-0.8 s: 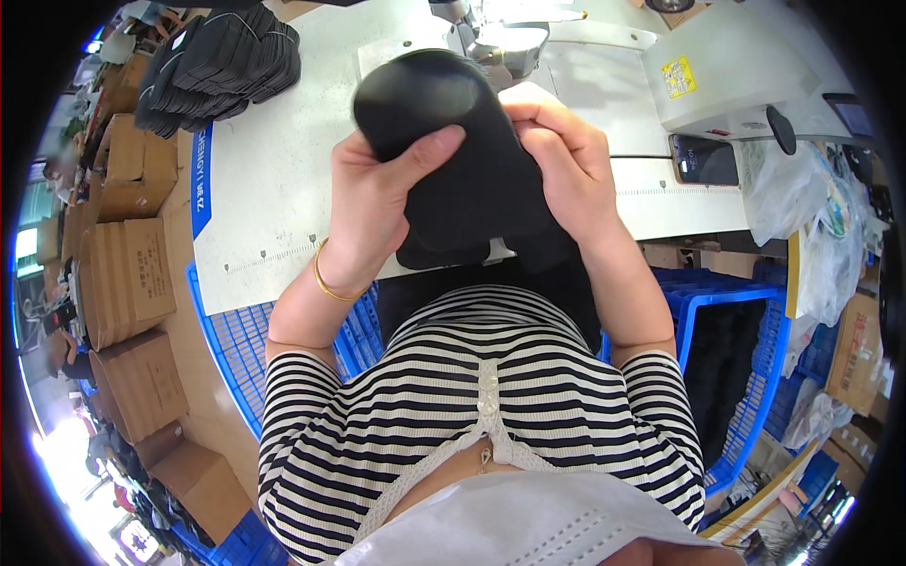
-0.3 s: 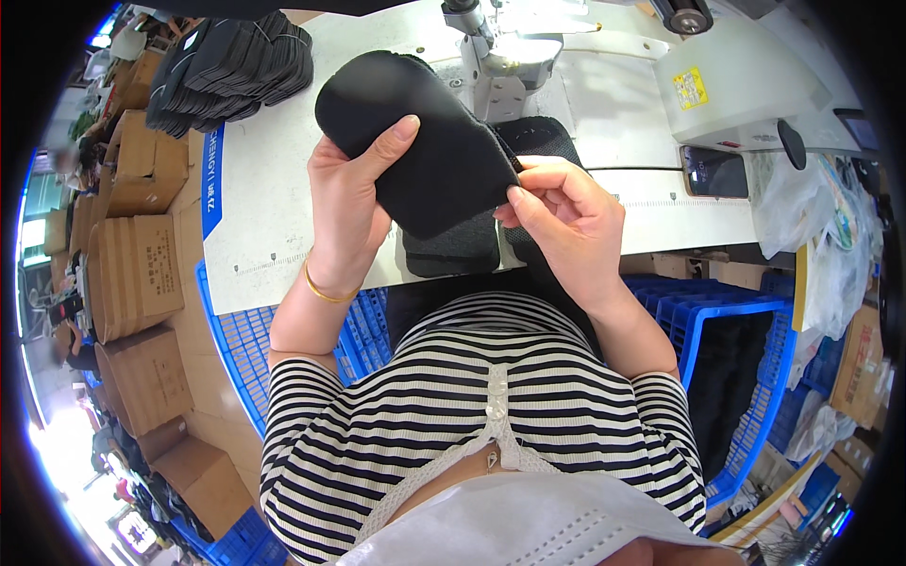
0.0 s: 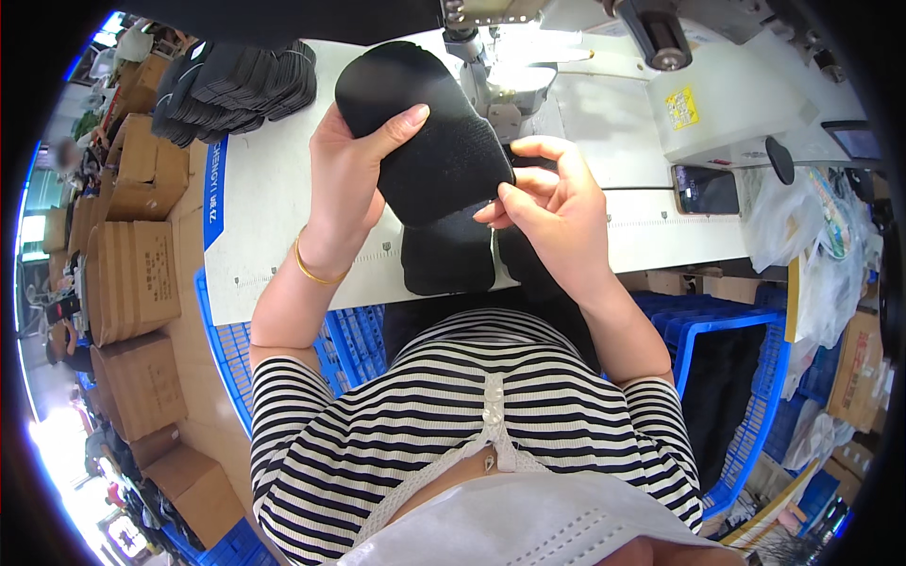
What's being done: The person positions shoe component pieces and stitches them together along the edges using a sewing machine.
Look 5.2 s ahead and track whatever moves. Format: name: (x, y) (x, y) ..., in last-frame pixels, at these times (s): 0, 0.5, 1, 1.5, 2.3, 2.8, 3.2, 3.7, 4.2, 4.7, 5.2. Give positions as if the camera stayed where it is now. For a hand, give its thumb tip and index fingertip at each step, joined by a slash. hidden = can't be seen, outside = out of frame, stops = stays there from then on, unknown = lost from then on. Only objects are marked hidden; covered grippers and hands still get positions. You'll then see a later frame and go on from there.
layered black fabric shoe tongue: (422, 133) (437, 91) (449, 100) (457, 77) (433, 72) (413, 58) (406, 63) (405, 92) (409, 101) (434, 123) (434, 135)
left hand: (420, 110)/(403, 85) (436, 50)/(425, 35) (474, 141)/(461, 93) (463, 132)/(478, 112) (439, 145)/(463, 110) (453, 115)/(474, 84) (464, 117)/(485, 84) (425, 126)/(462, 91) (451, 146)/(480, 107) (450, 176)/(477, 167) (469, 188)/(490, 173)
right hand: (505, 184)/(500, 173) (507, 126)/(486, 135) (497, 134)/(480, 132) (491, 154)/(464, 115) (448, 165)/(434, 118) (443, 139)/(433, 86) (457, 134)/(443, 83) (460, 129)/(442, 103) (468, 149)/(446, 129) (502, 173)/(477, 186) (507, 172)/(490, 186)

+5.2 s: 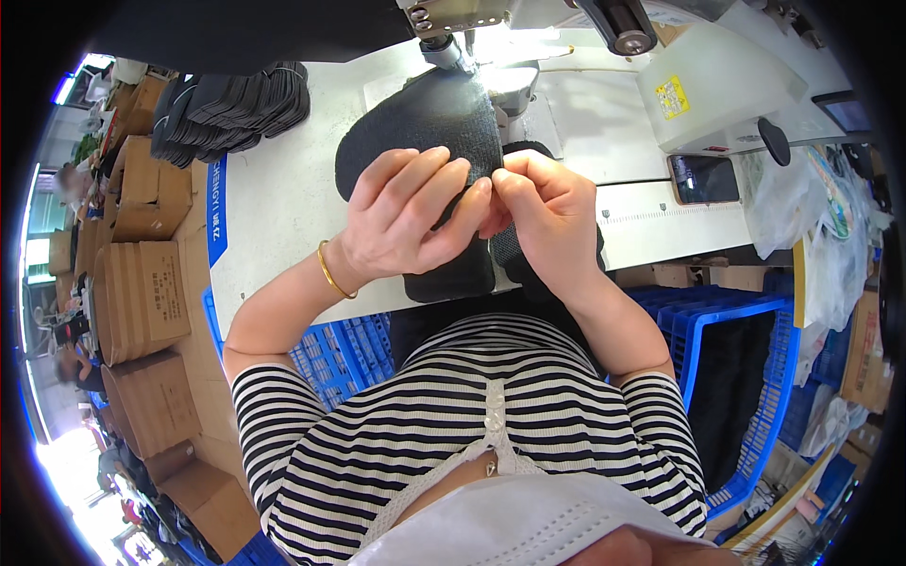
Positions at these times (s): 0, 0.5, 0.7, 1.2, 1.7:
layered black fabric shoe tongue: (420, 141) (394, 95) (383, 81) (367, 83) (392, 98)
left hand: (458, 192)/(477, 175) (445, 147)/(464, 116) (438, 125)/(454, 100) (438, 95)/(452, 73) (368, 100)/(392, 63)
right hand: (495, 173)/(480, 189) (493, 117)/(475, 142) (487, 108)/(468, 128) (490, 127)/(466, 138) (476, 153)/(458, 164)

